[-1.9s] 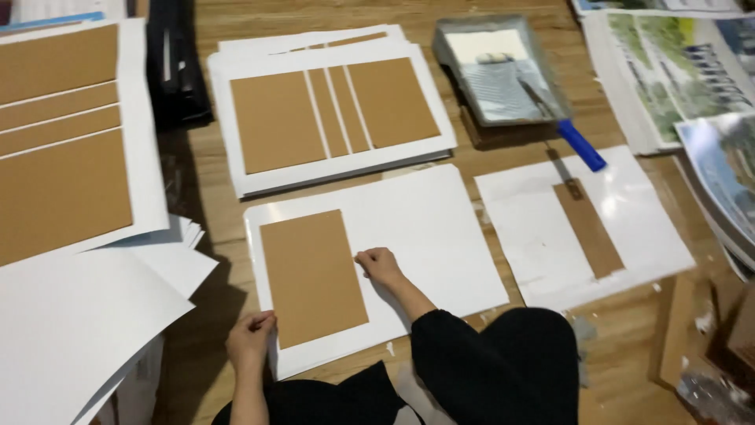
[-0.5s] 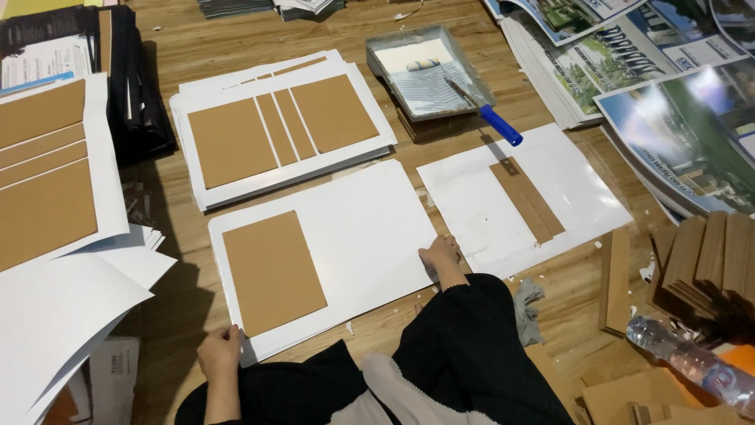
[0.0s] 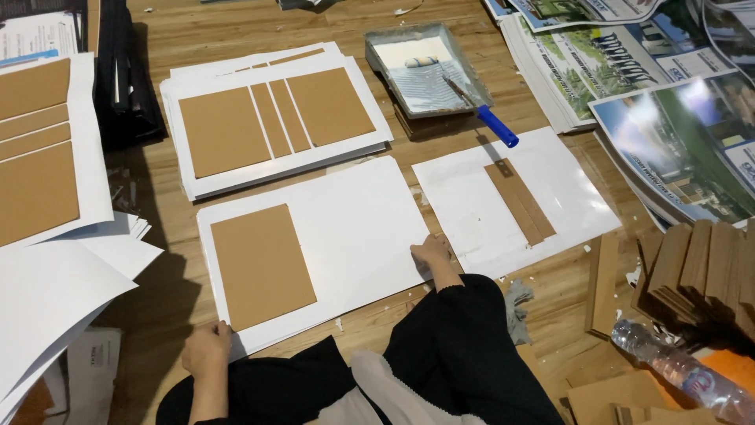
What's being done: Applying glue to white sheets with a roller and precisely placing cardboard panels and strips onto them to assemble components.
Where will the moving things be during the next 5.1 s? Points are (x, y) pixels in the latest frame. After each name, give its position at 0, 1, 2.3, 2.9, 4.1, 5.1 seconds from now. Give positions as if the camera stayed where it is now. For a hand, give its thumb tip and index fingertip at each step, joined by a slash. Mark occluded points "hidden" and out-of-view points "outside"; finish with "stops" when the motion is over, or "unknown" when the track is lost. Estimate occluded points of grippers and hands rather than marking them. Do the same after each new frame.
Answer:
narrow cardboard strip: (513, 204) (513, 204) (513, 204) (514, 198) (307, 260) (308, 261)
left hand: (221, 325)/(219, 332) (224, 327)/(218, 337) (215, 330)/(202, 329) (211, 333)/(198, 333) (309, 297)/(294, 273) (318, 301)/(307, 275)
right hand: (415, 250)/(432, 241) (407, 249)/(428, 239) (499, 221)/(510, 220) (518, 225)/(536, 226) (338, 275)/(338, 275) (334, 282)/(337, 277)

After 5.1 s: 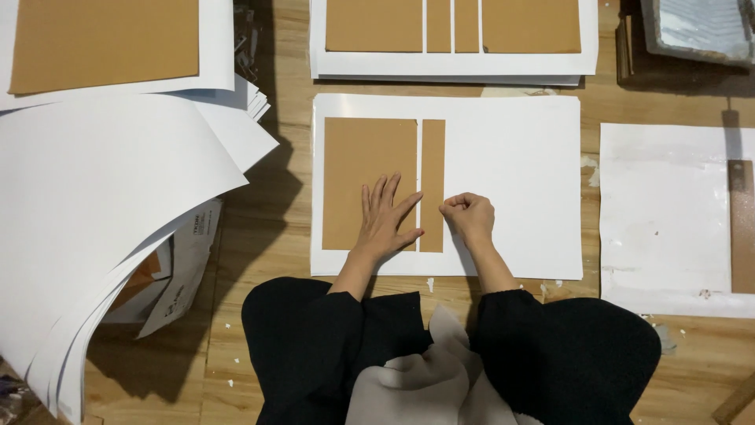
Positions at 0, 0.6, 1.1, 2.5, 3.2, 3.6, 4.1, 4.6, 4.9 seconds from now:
narrow cardboard strip: (743, 222) (743, 222) (743, 222) (743, 222) (743, 222) (736, 203) (747, 212) (529, 195) (455, 193)
right hand: (445, 212)/(450, 207) (442, 212)/(448, 208) (442, 214)/(447, 208) (440, 214)/(446, 208) (552, 189)/(560, 190) (714, 227)/(748, 236) (752, 236)/outside (549, 216)/(552, 213) (472, 213)/(472, 212)

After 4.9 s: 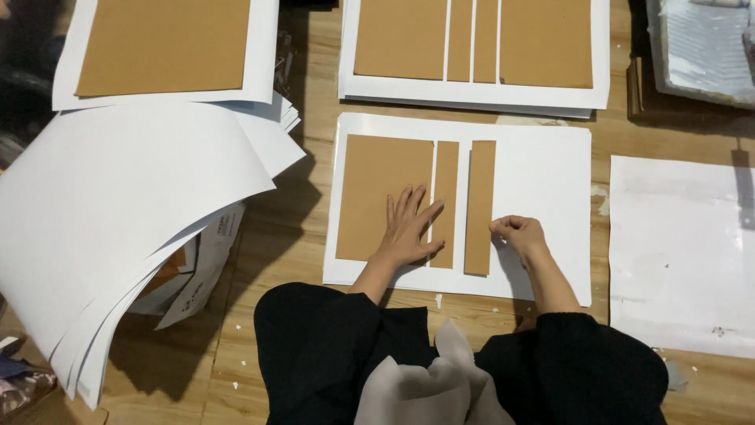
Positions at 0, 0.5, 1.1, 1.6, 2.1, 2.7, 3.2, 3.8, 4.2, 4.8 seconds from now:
narrow cardboard strip: (479, 208) (470, 205) (469, 203) (470, 200) (469, 200) (468, 201) (466, 200) (466, 202) (467, 185) (467, 185)
left hand: (444, 242)/(443, 201) (459, 245)/(458, 203) (458, 243)/(459, 201) (459, 241)/(460, 200) (459, 240)/(459, 199) (459, 240)/(459, 200) (463, 237)/(456, 190) (420, 268)/(417, 228) (412, 262)/(410, 245) (408, 258)/(398, 259)
right hand: (494, 229)/(494, 228) (484, 230)/(481, 229) (480, 226)/(485, 228) (478, 227)/(484, 225) (477, 226)/(482, 224) (478, 226)/(483, 225) (480, 224)/(484, 222) (449, 274)/(454, 256) (463, 266)/(482, 252) (463, 274)/(467, 269)

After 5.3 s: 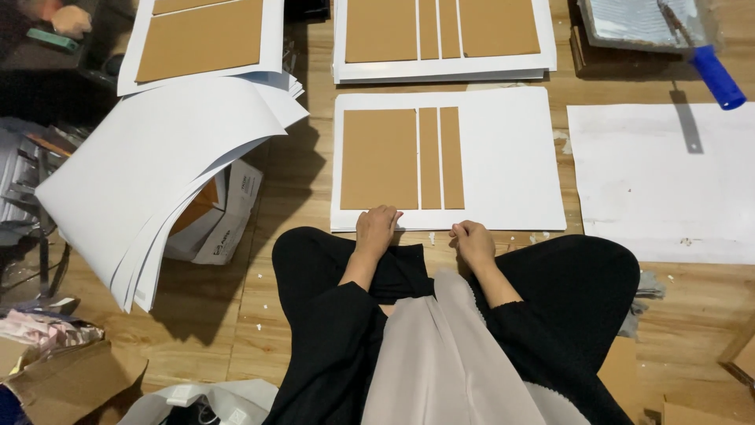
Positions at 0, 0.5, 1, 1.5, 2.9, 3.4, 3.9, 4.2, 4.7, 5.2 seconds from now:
cardboard panel with scuffed corner: hidden hidden hidden hidden outside outside (598, 297) (529, 214) (503, 213) (513, 188)
left hand: (402, 213)/(392, 221) (400, 218)/(397, 214) (402, 213)/(400, 215) (410, 202)/(402, 212) (407, 206)/(407, 212) (407, 199)/(407, 212) (418, 208)/(428, 210) (453, 238)/(467, 241) (439, 231)/(448, 222) (468, 236)/(486, 238)
right hand: (455, 228)/(452, 236) (446, 231)/(450, 233) (429, 236)/(430, 238) (422, 224)/(426, 246) outside unknown

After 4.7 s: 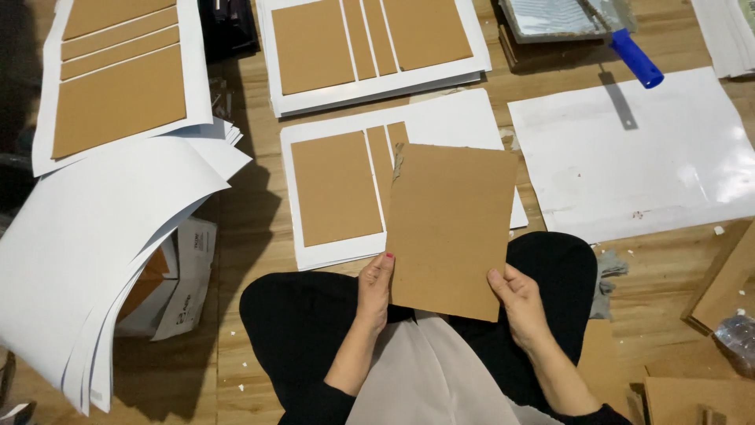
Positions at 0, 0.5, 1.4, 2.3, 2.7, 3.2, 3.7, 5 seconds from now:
cardboard panel with scuffed corner: (451, 230) (452, 208) (410, 218) (377, 255) (387, 241) (564, 154) (590, 174) (568, 154)
left hand: (393, 259)/(401, 248) (420, 262)/(438, 259) (407, 267)/(422, 251) (321, 212)/(315, 195) (321, 206)/(324, 197) (399, 196)/(400, 195) (441, 218)/(442, 218) (473, 225)/(472, 226)
right hand: (493, 273)/(480, 265) (443, 301)/(445, 267) (448, 304)/(446, 265) (446, 332)/(430, 308) (465, 306)/(454, 277) (645, 187)/(637, 176) (652, 195)/(643, 190) (578, 226)/(595, 220)

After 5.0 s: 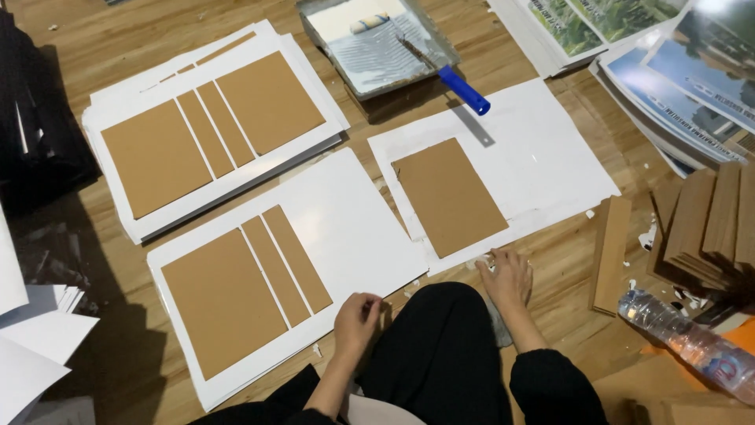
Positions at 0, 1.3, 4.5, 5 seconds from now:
plain cardboard panel: hidden hidden (520, 366) (484, 329)
left hand: (377, 305)/(378, 304) (437, 267)/(421, 238) unknown
right hand: (481, 263)/(493, 252) (484, 250)/(505, 233) (552, 329)/(543, 315) (535, 353)/(535, 332)

